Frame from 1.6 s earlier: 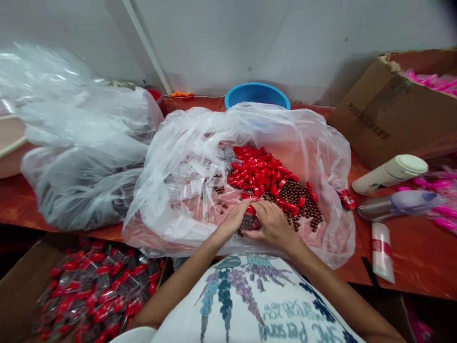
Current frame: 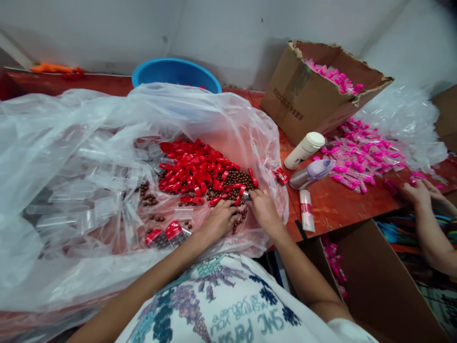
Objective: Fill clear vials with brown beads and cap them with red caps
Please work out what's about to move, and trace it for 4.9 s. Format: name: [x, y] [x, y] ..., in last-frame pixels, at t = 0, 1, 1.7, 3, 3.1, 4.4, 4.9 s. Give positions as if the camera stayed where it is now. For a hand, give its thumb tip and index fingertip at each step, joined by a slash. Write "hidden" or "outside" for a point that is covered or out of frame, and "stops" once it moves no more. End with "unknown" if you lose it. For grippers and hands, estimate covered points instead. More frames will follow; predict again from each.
clear vial of brown beads: [241, 199] [207, 207] [195, 207] [196, 215] [197, 220] [195, 221] [177, 245]
red cap: hidden hidden [221, 186] [206, 201] [204, 204] [199, 206] [183, 228]
left hand: [237, 216]/[242, 211] [206, 211]/[212, 199] [196, 211]/[202, 198] [195, 207]/[206, 203] [191, 201]/[207, 204] [193, 200]/[205, 191] [159, 202]/[168, 202]
right hand: [251, 199]/[246, 195] [235, 189]/[228, 182] [220, 194]/[219, 178] [201, 227]/[199, 199] [200, 229]/[198, 202] [194, 235]/[192, 204] [182, 263]/[177, 227]

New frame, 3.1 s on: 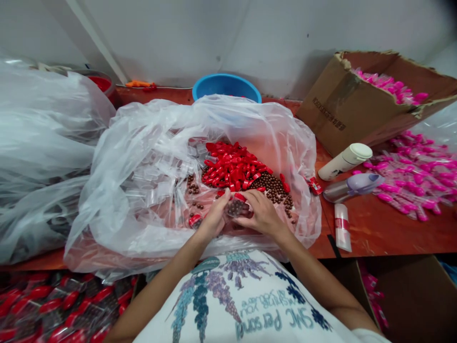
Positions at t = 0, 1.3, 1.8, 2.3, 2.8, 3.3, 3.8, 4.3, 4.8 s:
clear vial of brown beads: [236, 209] [234, 209] [220, 226] [214, 225] stops
clear vial of brown beads: hidden hidden hidden [220, 208] [251, 201] [255, 200] [269, 184] [275, 182] [263, 190]
red cap: [240, 197] [235, 198] [221, 215] hidden hidden hidden [209, 219] stops
red cap: hidden hidden hidden hidden hidden [275, 208] [278, 205] [285, 205] [289, 195]
left hand: [234, 191]/[245, 197] [236, 191]/[243, 186] [208, 188]/[213, 190] [222, 210]/[224, 204] [253, 198]/[251, 198] [256, 198]/[251, 199] [271, 183]/[266, 183] [278, 181]/[277, 179] [267, 192]/[265, 194]
right hand: [237, 218]/[238, 194] [233, 221]/[234, 194] [221, 243]/[219, 212] [224, 236]/[223, 224] [260, 209]/[258, 197] [275, 211]/[272, 202] [275, 209]/[276, 196] [282, 206]/[284, 206] [291, 200]/[291, 192]

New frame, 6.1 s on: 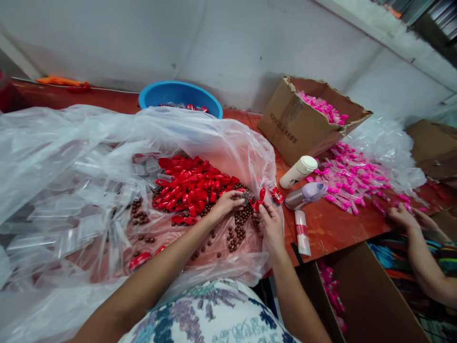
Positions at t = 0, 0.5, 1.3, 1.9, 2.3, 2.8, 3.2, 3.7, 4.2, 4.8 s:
clear vial of brown beads: [246, 198] [234, 206] [200, 230] [94, 286] [50, 322] [86, 336] [119, 313] [128, 294] [151, 287] outside
red cap: [257, 205] [243, 198] [202, 217] [94, 264] [48, 302] [83, 317] [121, 289] [129, 268] [150, 271] outside
left hand: [248, 201]/[245, 197] [237, 212]/[239, 205] [186, 205]/[210, 214] [97, 252]/[128, 240] [35, 290]/[95, 263] [50, 298]/[125, 281] [103, 269]/[149, 283] [123, 251]/[153, 256] [145, 258]/[161, 240] outside/[71, 331]
right hand: [260, 206]/[261, 200] [247, 203]/[245, 195] [197, 241]/[199, 215] [203, 245]/[198, 236] [214, 241]/[212, 239] [151, 295]/[153, 283] [126, 295]/[124, 287] [142, 302]/[140, 251] [153, 302]/[142, 265] [152, 286]/[146, 281]

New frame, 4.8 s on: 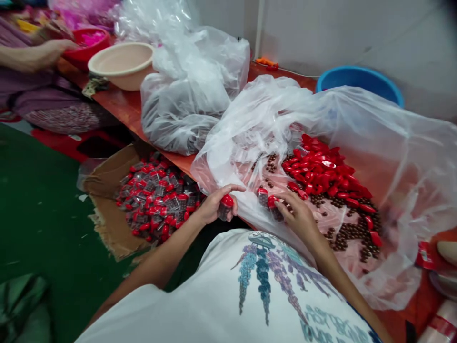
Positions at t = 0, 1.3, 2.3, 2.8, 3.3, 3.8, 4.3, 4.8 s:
clear vial of brown beads: [225, 210] [264, 213] [268, 196] [270, 192] [271, 188] [273, 185] [286, 183] [290, 189]
red cap: [227, 201] [263, 215] [332, 167] hidden hidden hidden hidden hidden
red cap: hidden hidden hidden hidden hidden hidden [322, 167] [320, 179]
right hand: [278, 204]/[273, 199] [259, 222]/[259, 215] [337, 162]/[321, 160] unknown

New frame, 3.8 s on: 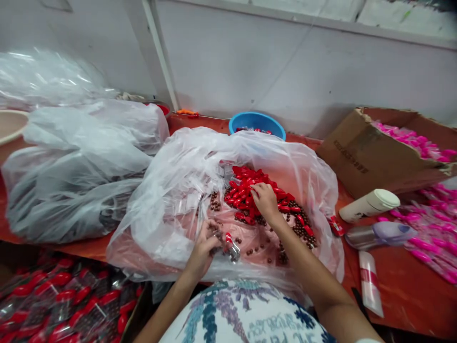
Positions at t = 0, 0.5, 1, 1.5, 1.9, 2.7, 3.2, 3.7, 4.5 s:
clear vial of brown beads: [216, 235] [227, 227] [234, 230] [235, 230] [234, 238] [243, 238] [243, 241] [247, 235] [244, 241]
clear vial of brown beads: [214, 241] [214, 241] [214, 241] [214, 241] [214, 241] [214, 241] [214, 241] [219, 241] [227, 242]
red cap: [228, 239] [228, 239] hidden hidden hidden hidden hidden hidden [233, 230]
red cap: hidden [250, 200] [253, 210] [241, 221] [239, 228] [247, 227] [245, 228] [253, 224] [242, 232]
left hand: [223, 242]/[217, 228] [234, 230]/[231, 219] [241, 232]/[240, 220] [241, 231]/[242, 219] [236, 224]/[240, 220] [235, 222]/[240, 214] [237, 220]/[245, 216] [230, 224]/[233, 217] [237, 260]/[236, 226]
right hand: [253, 191]/[249, 187] [252, 200]/[248, 196] [256, 211]/[254, 201] [255, 233]/[257, 231] [252, 240]/[249, 238] [240, 244]/[245, 218] [240, 250]/[242, 222] [247, 245]/[252, 219] [238, 263]/[235, 229]

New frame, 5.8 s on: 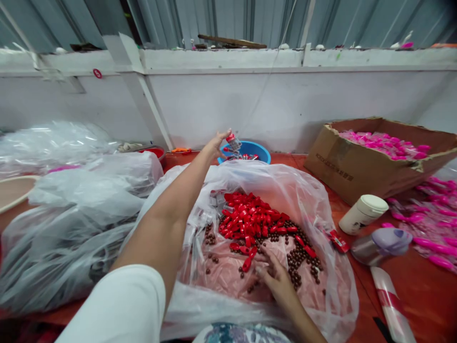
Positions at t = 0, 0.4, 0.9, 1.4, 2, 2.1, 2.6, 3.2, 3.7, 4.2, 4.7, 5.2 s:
clear vial of brown beads: hidden hidden hidden hidden outside [207, 316] [243, 154] hidden hidden hidden hidden hidden
red cap: hidden hidden hidden hidden outside [199, 323] [241, 148] hidden hidden hidden hidden hidden
left hand: [233, 134]/[227, 135] [202, 264]/[215, 252] outside/[202, 323] [202, 317]/[203, 309] outside/[192, 341] [206, 342]/[207, 307] [204, 242]/[208, 231] [213, 242]/[214, 222] [194, 227]/[197, 216] unknown
right hand: [259, 269]/[260, 248] [260, 278]/[255, 270] [255, 294]/[253, 281] [256, 295]/[253, 283] [214, 329]/[206, 314] [215, 305]/[208, 307] [251, 161]/[260, 146] [255, 236]/[268, 217] [221, 265]/[218, 240] [249, 274]/[242, 264] [246, 279]/[237, 272] [253, 272]/[246, 268]

